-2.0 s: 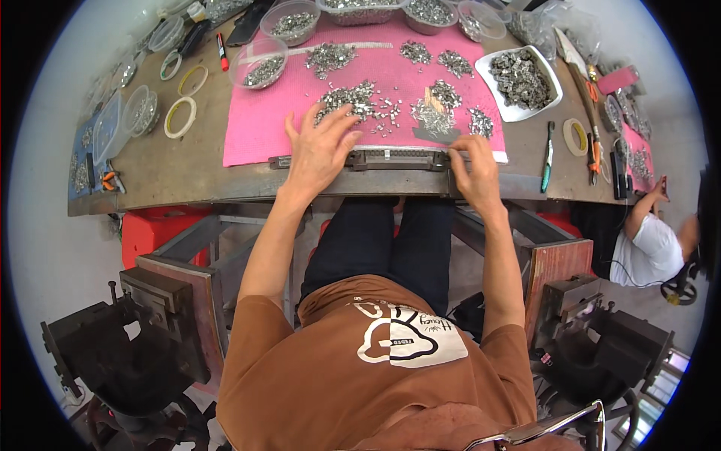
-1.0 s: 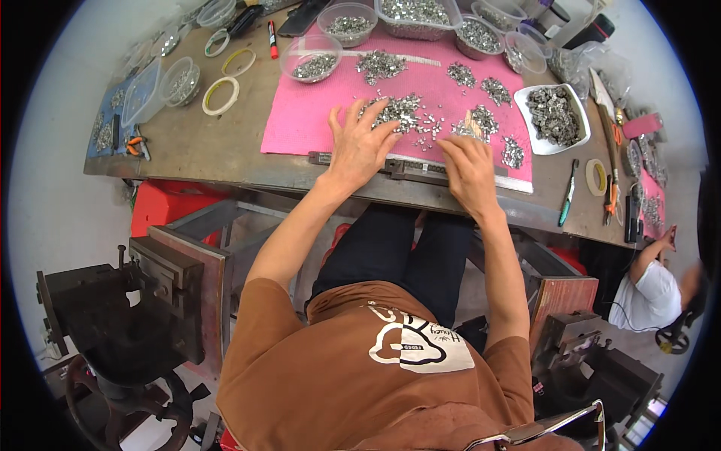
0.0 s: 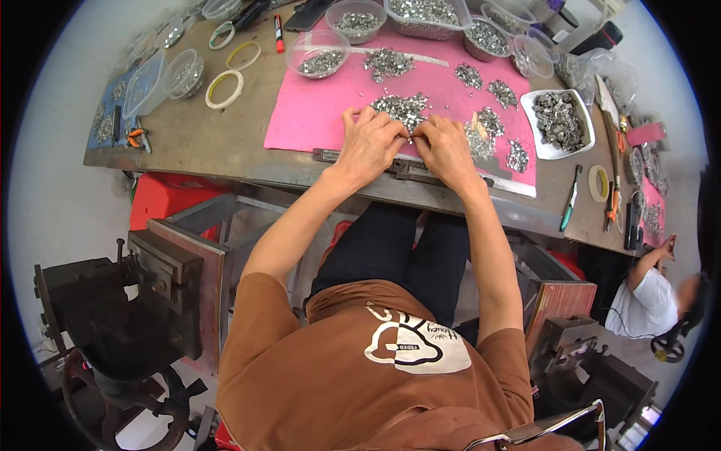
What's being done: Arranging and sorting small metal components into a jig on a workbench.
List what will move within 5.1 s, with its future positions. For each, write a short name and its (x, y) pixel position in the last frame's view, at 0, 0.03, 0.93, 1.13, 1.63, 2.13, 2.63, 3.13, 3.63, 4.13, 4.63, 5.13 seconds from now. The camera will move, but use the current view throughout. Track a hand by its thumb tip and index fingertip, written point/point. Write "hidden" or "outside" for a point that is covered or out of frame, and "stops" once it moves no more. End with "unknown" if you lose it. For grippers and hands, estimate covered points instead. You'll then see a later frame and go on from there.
small silver metal piece: (410, 139) (410, 139) (442, 167) (438, 167) hidden hidden hidden hidden hidden hidden hidden hidden
left hand: (401, 140)/(401, 135) (401, 139)/(400, 134) (404, 139)/(404, 134) (405, 137)/(404, 133) (413, 132)/(412, 127) (409, 121)/(409, 122) (409, 120)/(407, 117) (416, 155)/(415, 152) (431, 166)/(432, 158) (438, 160)/(442, 145) (406, 421)/(422, 412) outside
right hand: (418, 137)/(418, 133) (418, 137)/(418, 133) (446, 172)/(449, 167) (443, 173)/(446, 168) (456, 166)/(453, 159) (470, 144)/(468, 137) (475, 141)/(475, 134) (474, 157)/(476, 153) (469, 154)/(469, 148) (475, 147)/(476, 139) (397, 212)/(393, 203) (439, 170)/(425, 162)

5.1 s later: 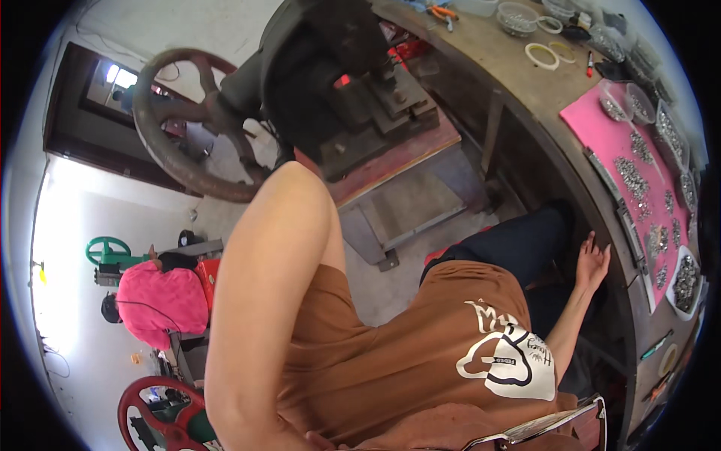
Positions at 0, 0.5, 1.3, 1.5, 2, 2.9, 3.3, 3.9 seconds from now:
left hand: (282, 420)/(300, 409) (267, 431)/(277, 425) (297, 436)/(302, 430) (307, 439)/(310, 433) (315, 441)/(320, 435) (283, 438)/(285, 432) (275, 425)/(276, 416) (277, 440)/(280, 425)
right hand: (608, 247)/(604, 234) (609, 227)/(608, 219) (622, 220)/(622, 211) (619, 220)/(619, 209) (613, 228)/(614, 217) (610, 229)/(611, 219) (608, 232)/(610, 222) (605, 239)/(607, 229)

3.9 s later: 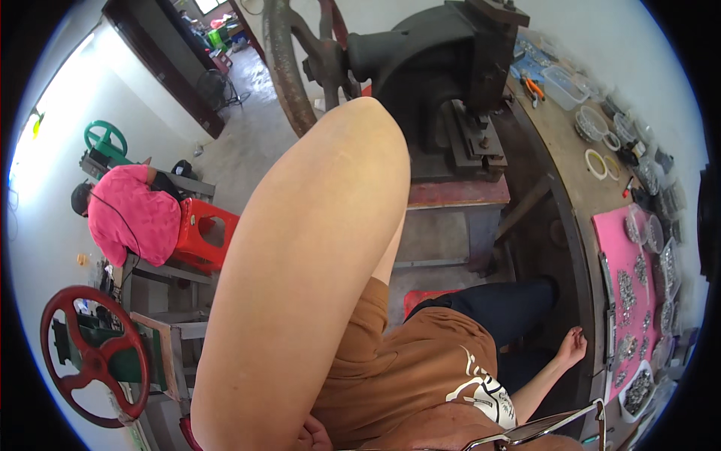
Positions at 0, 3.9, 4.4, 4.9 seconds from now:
right hand: (581, 333)/(585, 326) (573, 336)/(579, 330) (569, 330)/(570, 332) (567, 322)/(570, 324)

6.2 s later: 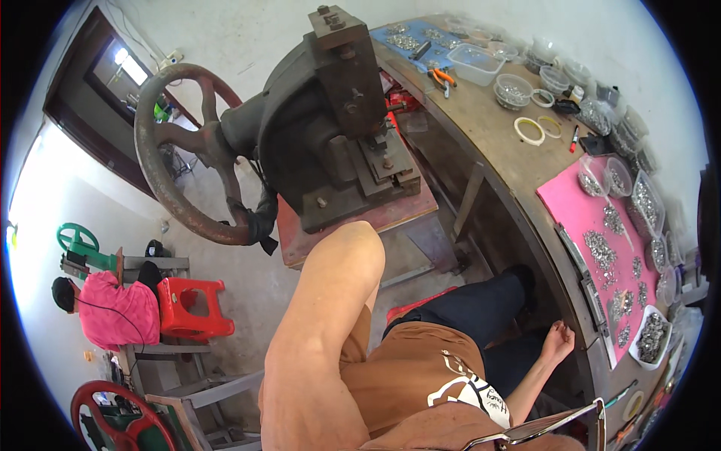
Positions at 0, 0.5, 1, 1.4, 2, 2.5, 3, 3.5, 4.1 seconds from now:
left hand: outside outside (357, 434)/(371, 448) (367, 431)/(381, 444) (561, 292)/(576, 290) (591, 261)/(590, 255) (588, 268)/(588, 267) stops
right hand: (568, 328)/(569, 330) (568, 328)/(568, 329) (567, 329)/(567, 331) (567, 328)/(567, 331) (564, 348)/(562, 338) (595, 272)/(595, 267) (597, 273)/(597, 270) (605, 285)/(607, 287) (605, 301)/(606, 298)

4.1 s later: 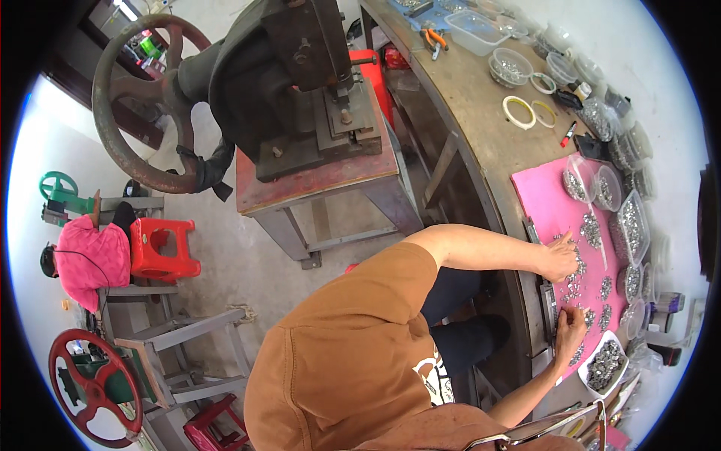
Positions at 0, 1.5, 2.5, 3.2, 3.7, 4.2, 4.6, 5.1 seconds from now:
left hand: (559, 276)/(560, 267) (553, 259)/(551, 259) (560, 256)/(561, 256) (553, 275)/(552, 267) (552, 267)/(554, 264) stops
right hand: (565, 312)/(566, 309) (560, 304)/(562, 306) (558, 306)/(560, 306) (560, 309)/(562, 311) (557, 319)/(560, 318) (546, 318)/(553, 315) (563, 289)/(566, 286) (560, 279)/(562, 278)

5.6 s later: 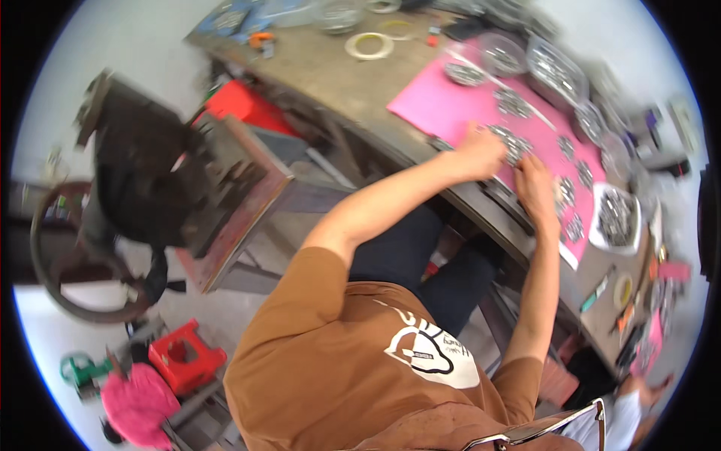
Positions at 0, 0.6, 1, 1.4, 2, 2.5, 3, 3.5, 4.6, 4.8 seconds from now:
left hand: (491, 161)/(492, 163) (492, 161)/(490, 159) (516, 202)/(517, 196) (513, 206)/(518, 202) (496, 186)/(501, 180) (485, 179)/(491, 174) (497, 185)/(500, 179) (489, 183)/(494, 178) (489, 184)/(493, 178) (496, 187)/(501, 182)
right hand: (517, 169)/(518, 167) (514, 168)/(515, 167) (526, 216)/(532, 212) (525, 218)/(528, 212) (521, 179)/(521, 173) (513, 168)/(514, 165) (515, 169)/(518, 169) (534, 214)/(538, 214) (505, 167)/(507, 166) (519, 179)/(522, 179)

